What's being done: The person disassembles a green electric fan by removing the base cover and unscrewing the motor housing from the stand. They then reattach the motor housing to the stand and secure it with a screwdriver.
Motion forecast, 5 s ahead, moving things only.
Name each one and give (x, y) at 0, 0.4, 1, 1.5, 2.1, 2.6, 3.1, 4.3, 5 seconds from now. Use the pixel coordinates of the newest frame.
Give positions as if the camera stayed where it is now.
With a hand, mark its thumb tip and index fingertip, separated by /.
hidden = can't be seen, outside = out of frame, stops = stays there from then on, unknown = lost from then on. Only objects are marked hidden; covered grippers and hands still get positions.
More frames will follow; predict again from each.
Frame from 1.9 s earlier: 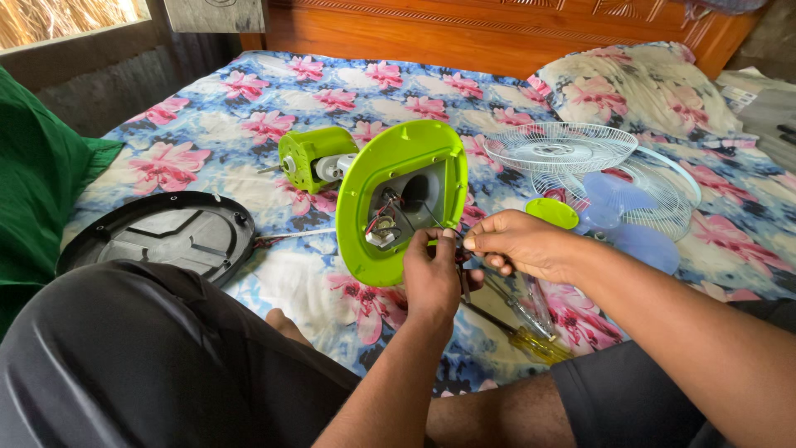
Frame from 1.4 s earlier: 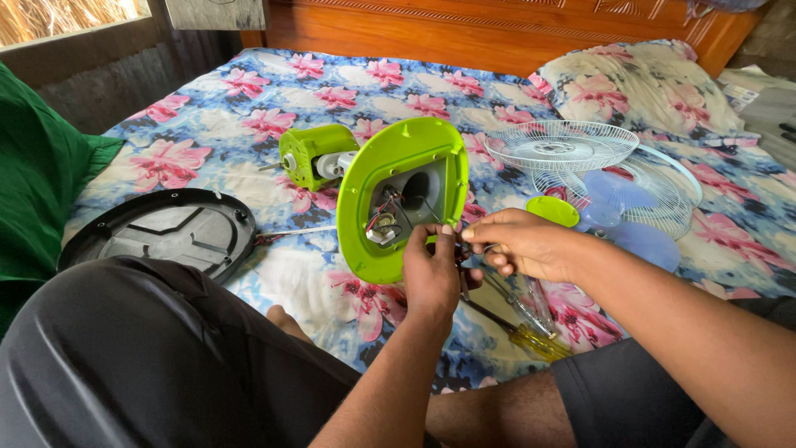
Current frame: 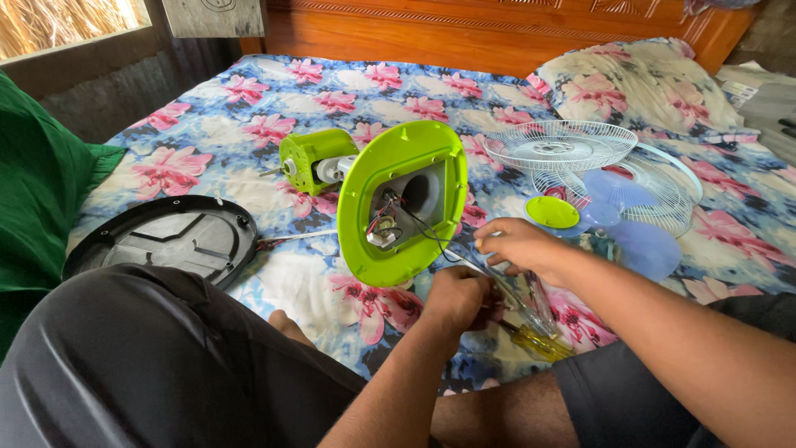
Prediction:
short red wire: hidden hidden (408, 203) (414, 202) (433, 209) (424, 218) (434, 190) (434, 214) (435, 213)
left hand: (490, 283)/(499, 287) (457, 265)/(443, 278) (452, 264)/(435, 274) (448, 261)/(430, 268) (459, 245)/(467, 241) (457, 253)/(450, 254) (459, 259)/(440, 242) (441, 241)/(452, 236) (452, 246)/(458, 229)
right hand: (484, 247)/(478, 242) (440, 220)/(432, 203) (416, 212)/(415, 208) (427, 212)/(432, 209) (488, 215)/(460, 189) (484, 256)/(465, 237) (455, 236)/(456, 231) (467, 238)/(457, 246) (458, 237)/(458, 253)

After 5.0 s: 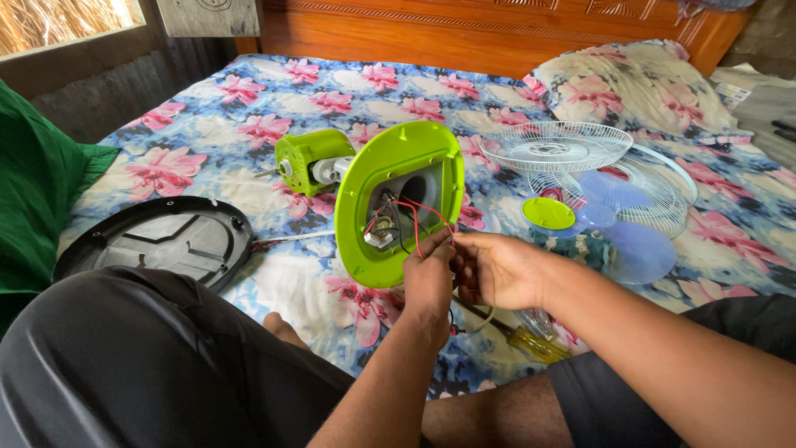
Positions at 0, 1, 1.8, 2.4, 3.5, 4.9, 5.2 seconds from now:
short red wire: (434, 213) (426, 221) (430, 218) (433, 217) (435, 213) (442, 203) (450, 198)
left hand: (451, 247)/(457, 229) (442, 240)/(447, 246) (443, 239)/(451, 241) (458, 243)/(460, 231) (459, 242)/(457, 226) (465, 251)/(458, 229) (477, 279)/(474, 288)
right hand: (457, 237)/(457, 254) (452, 246)/(454, 244) (458, 232)/(462, 250) (466, 230)/(463, 239) (465, 227)/(465, 235) (476, 216)/(483, 224) (487, 211)/(489, 221)

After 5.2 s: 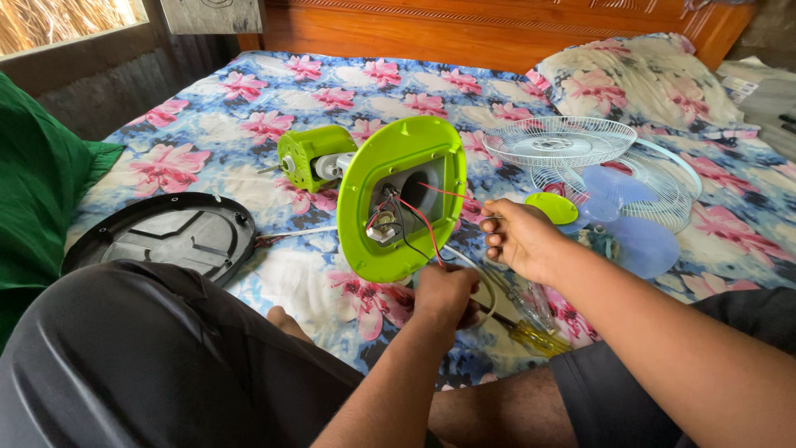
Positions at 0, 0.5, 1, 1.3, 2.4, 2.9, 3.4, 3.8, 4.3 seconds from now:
short red wire: (450, 193) (497, 217) hidden hidden hidden hidden hidden hidden hidden
left hand: (477, 274)/(475, 283) (495, 295)/(488, 310) (450, 248)/(448, 267) (396, 234)/(408, 253) (393, 243)/(400, 252) (416, 259)/(419, 271) (422, 261)/(425, 273) (410, 255)/(425, 266) (341, 235)/(366, 247)
right hand: (488, 206)/(489, 215) (498, 210)/(501, 215) (484, 277)/(471, 279) (469, 264)/(460, 259) unknown

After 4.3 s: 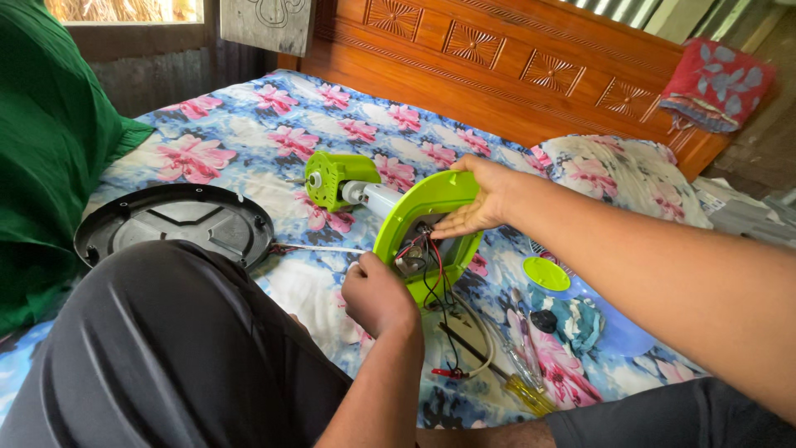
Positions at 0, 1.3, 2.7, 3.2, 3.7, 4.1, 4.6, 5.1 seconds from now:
green and grey fan body: (396, 212) (447, 208) (357, 171) (359, 170) (374, 176) (382, 172) (388, 184) (387, 183)
white power cord: (326, 249) (326, 249) (539, 259) (576, 225) (596, 208) (594, 178) (539, 284) (507, 300)
left hand: (366, 259)/(385, 273) (454, 174)/(433, 174) (369, 120)/(327, 93) (358, 120)/(317, 101) (379, 130)/(343, 108) (389, 128)/(369, 116) (403, 143)/(383, 129) (401, 140)/(381, 126)
right hand: (450, 168)/(436, 202) (564, 252)/(524, 242) (543, 265)/(547, 275) (597, 238)/(591, 250) (610, 227)/(608, 229) (604, 221)/(617, 217) (561, 296)/(538, 274) (493, 346)/(486, 330)

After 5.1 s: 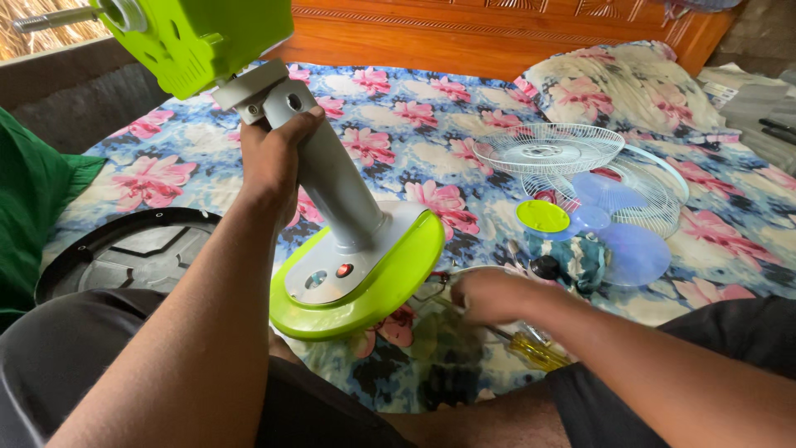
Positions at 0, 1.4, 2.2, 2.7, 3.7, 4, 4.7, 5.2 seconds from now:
green and grey fan body: (323, 164) (366, 186) (376, 199) stops
yellow-handled screwdriver: (517, 341) (517, 341) (517, 341) (528, 353) (509, 194) (493, 199) (495, 193) (490, 198)
white power cord: (479, 269) (509, 235) stops
left hand: (313, 113)/(291, 99) (380, 159)/(356, 138) (401, 188)/(381, 154) (395, 182)/(363, 145) (396, 180)/(364, 146) (398, 182)/(365, 147) (395, 179)/(363, 146) (384, 178)/(360, 144)
right hand: (469, 321)/(462, 304) (507, 240)/(502, 242) (500, 296)/(513, 298) (524, 356)/(538, 345) (536, 204)/(504, 184) (525, 198)/(499, 190) (513, 194)/(499, 185) (520, 189)/(502, 191)

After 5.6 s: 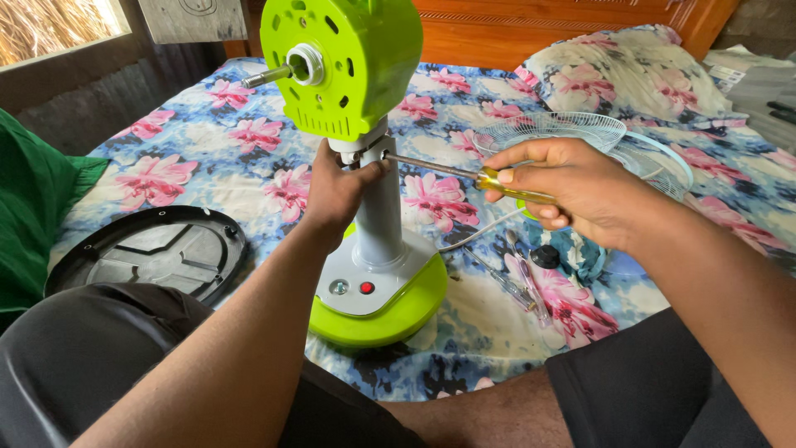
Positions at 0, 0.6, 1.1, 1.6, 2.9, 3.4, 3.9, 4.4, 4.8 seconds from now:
yellow-handled screwdriver: (483, 178) (480, 189) (481, 195) (481, 194) (486, 182) (487, 193) (490, 185) (489, 172) (493, 177)
right hand: (510, 180)/(492, 172) (504, 182)/(476, 200) (501, 188)/(481, 195) (498, 195)/(469, 192) (514, 188)/(489, 176) (511, 184)/(481, 194) (520, 168)/(483, 180) (542, 156)/(498, 173) (521, 186)/(499, 160)

